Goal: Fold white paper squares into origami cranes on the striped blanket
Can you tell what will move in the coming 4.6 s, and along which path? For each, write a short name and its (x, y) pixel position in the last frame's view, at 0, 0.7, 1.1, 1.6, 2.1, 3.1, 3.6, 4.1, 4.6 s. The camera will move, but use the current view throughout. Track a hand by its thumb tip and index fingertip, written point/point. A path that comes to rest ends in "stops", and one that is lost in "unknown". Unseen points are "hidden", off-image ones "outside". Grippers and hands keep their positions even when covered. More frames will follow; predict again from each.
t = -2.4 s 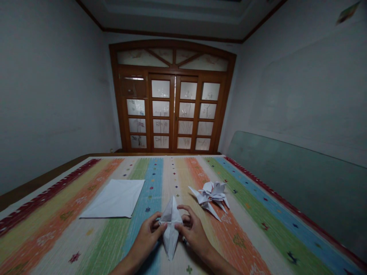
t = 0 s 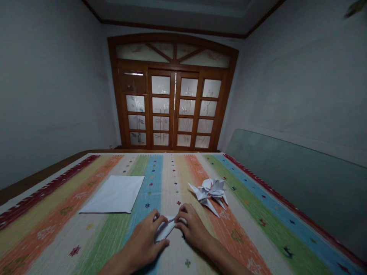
partly folded white paper crane: (162, 229) (165, 220) (166, 219) (163, 217) (161, 218) (160, 218) (160, 217) (159, 217) (162, 220)
left hand: (165, 240)/(169, 226) (164, 229)/(168, 227) (164, 228)/(169, 225) (160, 232)/(170, 228) (168, 246)/(176, 224) (169, 251)/(173, 219) (170, 251)/(174, 220) (171, 251)/(175, 219) (160, 229)/(169, 210)
right hand: (177, 225)/(173, 224) (176, 223)/(176, 223) (172, 225)/(175, 223) (173, 225)/(176, 221) (176, 222)/(174, 222) (179, 223)/(170, 219) (181, 227)/(168, 222) (179, 242)/(166, 226) (172, 242)/(165, 234)

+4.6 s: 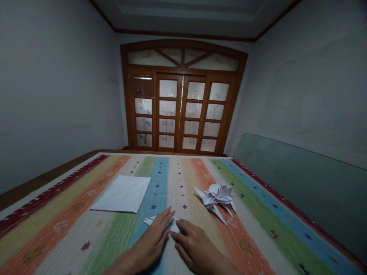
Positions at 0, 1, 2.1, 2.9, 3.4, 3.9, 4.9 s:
partly folded white paper crane: (168, 223) (166, 226) (169, 228) (175, 228) (176, 229) (174, 225) (175, 225)
left hand: (166, 232)/(174, 213) (160, 220)/(165, 219) (160, 226)/(168, 225) (166, 231)/(171, 225) (165, 239)/(172, 232) (168, 238)/(173, 233) (168, 231)/(174, 234)
right hand: (178, 246)/(170, 237) (172, 253)/(166, 225) (177, 237)/(171, 222) (186, 228)/(176, 224) (187, 228)/(175, 226) (180, 242)/(175, 234) (181, 235)/(178, 237)

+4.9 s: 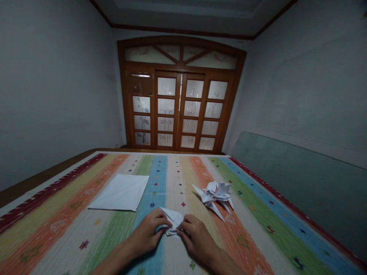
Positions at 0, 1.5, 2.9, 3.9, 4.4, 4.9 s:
partly folded white paper crane: (174, 222) (174, 225) (174, 225) (175, 227) (177, 231) (178, 232)
left hand: (167, 229)/(173, 231) (165, 225)/(169, 228) (166, 224)/(165, 224) (169, 226)/(174, 226) (170, 228)/(176, 224) (170, 230)/(177, 224)
right hand: (180, 232)/(177, 234) (180, 230)/(178, 233) (182, 228)/(181, 228) (181, 226)/(176, 223) (184, 224)/(177, 214) (185, 226)/(177, 218)

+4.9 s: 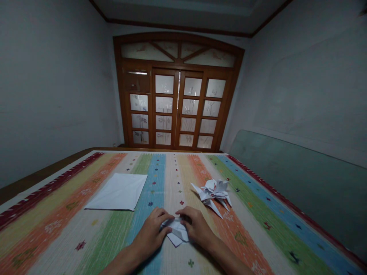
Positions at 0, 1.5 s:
left hand: (169, 228)/(175, 223) (164, 220)/(166, 222)
right hand: (184, 224)/(175, 217) (183, 226)/(175, 226)

